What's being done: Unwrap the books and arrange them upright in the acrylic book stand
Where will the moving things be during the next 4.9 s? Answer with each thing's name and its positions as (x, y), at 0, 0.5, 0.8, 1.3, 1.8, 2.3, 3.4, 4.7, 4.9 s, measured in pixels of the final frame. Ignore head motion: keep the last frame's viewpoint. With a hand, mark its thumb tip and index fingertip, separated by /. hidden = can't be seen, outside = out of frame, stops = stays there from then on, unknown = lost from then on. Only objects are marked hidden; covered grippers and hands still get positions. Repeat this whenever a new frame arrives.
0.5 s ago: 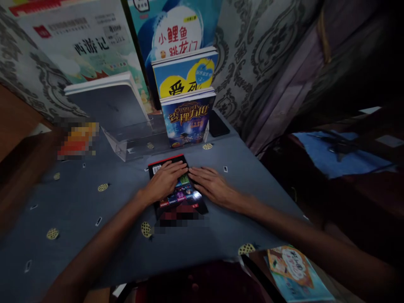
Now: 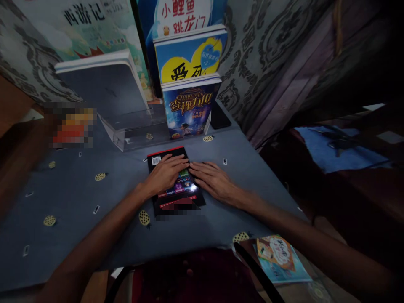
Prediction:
red and black folk culture book: (175, 179) (171, 175) (168, 172) (165, 170) (166, 172) (166, 172) (164, 176) (180, 227) (170, 228)
left hand: (177, 170)/(190, 165) (176, 170)/(189, 166) (172, 166)/(185, 160) (176, 173)/(188, 170) (179, 187)/(192, 184) (179, 212)/(190, 197) (154, 227)/(160, 211) (151, 249)/(163, 231) (134, 237)/(148, 208)
right hand: (195, 179)/(185, 171) (195, 201)/(186, 180) (190, 194)/(181, 174) (193, 194)/(183, 183) (200, 203)/(187, 195) (202, 202)/(186, 196) (153, 231)/(137, 205) (216, 265)/(183, 217) (223, 237)/(188, 206)

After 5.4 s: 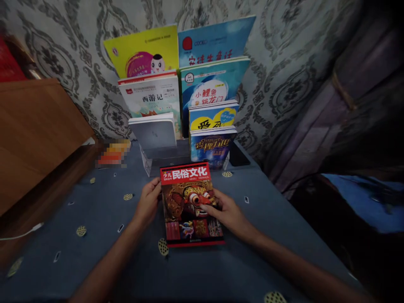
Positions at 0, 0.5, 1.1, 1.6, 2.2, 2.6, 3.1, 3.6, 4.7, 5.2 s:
red and black folk culture book: (191, 205) (187, 211) (187, 209) (186, 211) (186, 211) (186, 210) (185, 210) (185, 211) (182, 202) (182, 201)
left hand: (166, 182)/(169, 182) (164, 192)/(169, 188) (167, 188)/(171, 184) (167, 190)/(172, 184) (188, 187)/(197, 185) (190, 186)/(201, 184) (190, 187)/(201, 184) (191, 190)/(202, 185) (189, 183)/(197, 179) (192, 196)/(201, 191)
right hand: (201, 203)/(197, 192) (202, 208)/(195, 203) (171, 202)/(168, 188) (184, 198)/(181, 184) (204, 185)/(195, 175) (205, 189)/(195, 178) (211, 200)/(194, 190) (214, 209)/(195, 197) (203, 230)/(194, 204) (203, 229)/(195, 204)

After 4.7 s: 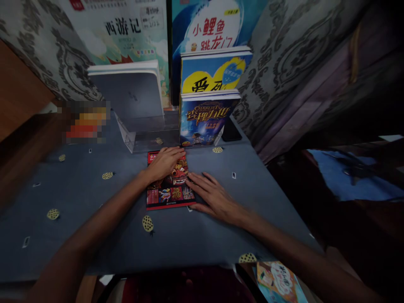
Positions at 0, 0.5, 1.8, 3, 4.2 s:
left hand: (177, 159)/(186, 154) (180, 173)/(189, 167) (181, 192)/(193, 190) (157, 223)/(174, 211) (145, 196)/(157, 190)
right hand: (190, 205)/(182, 181) (190, 204)/(182, 181) (195, 205)/(189, 202) (195, 208)/(189, 208) (181, 187)/(174, 175)

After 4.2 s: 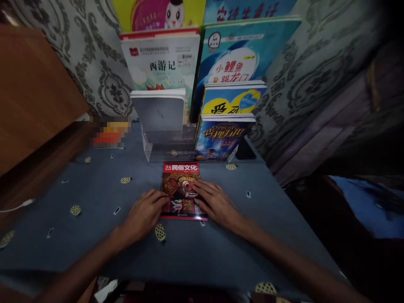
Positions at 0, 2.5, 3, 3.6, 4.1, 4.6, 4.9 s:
red and black folk culture book: (183, 190) (178, 175) (167, 170) (158, 112) (161, 109) (162, 112) (162, 119)
right hand: (195, 199)/(188, 187) (200, 179)/(187, 171) (190, 179)/(181, 175) (183, 117)/(175, 116) (185, 116)/(177, 109) (185, 115)/(181, 86) (183, 122)/(179, 97)

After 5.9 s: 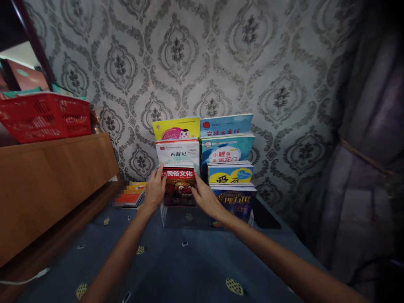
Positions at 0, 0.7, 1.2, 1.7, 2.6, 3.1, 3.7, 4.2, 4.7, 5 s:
left hand: (164, 175)/(163, 163) (160, 178)/(160, 169) (159, 175)/(164, 175) (158, 175)/(162, 168) (158, 173)/(161, 164) (157, 171)/(162, 165) (158, 175)/(159, 166) stops
right hand: (192, 188)/(191, 168) (192, 182)/(191, 164) (192, 179)/(192, 161) (192, 180)/(190, 164) (192, 180)/(191, 162) (189, 183)/(187, 163) (191, 184)/(189, 163) stops

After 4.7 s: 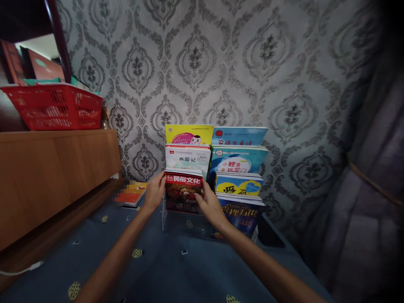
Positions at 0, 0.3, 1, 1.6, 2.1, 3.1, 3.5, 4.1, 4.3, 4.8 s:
orange and yellow paperback book: (131, 194) (131, 194) (132, 192) (132, 192) (134, 192) (131, 210) (133, 228) (133, 244) (134, 265) (171, 295)
left hand: (165, 177)/(169, 172) (165, 178)/(167, 171) (137, 206)/(134, 198) (135, 205)/(134, 204) (135, 204)/(136, 203) (129, 207)/(124, 204) (128, 230)/(121, 226) (135, 223)/(136, 216) (137, 236)/(139, 226) (166, 255)/(167, 241)
right hand: (196, 193)/(198, 175) (197, 193)/(198, 176) (196, 250)/(197, 224) (196, 274)/(194, 249) (196, 273)/(194, 247) (195, 272)/(189, 250) (193, 271)/(186, 252) (193, 272)/(185, 252) (193, 272)/(185, 252) (199, 268)/(189, 249)

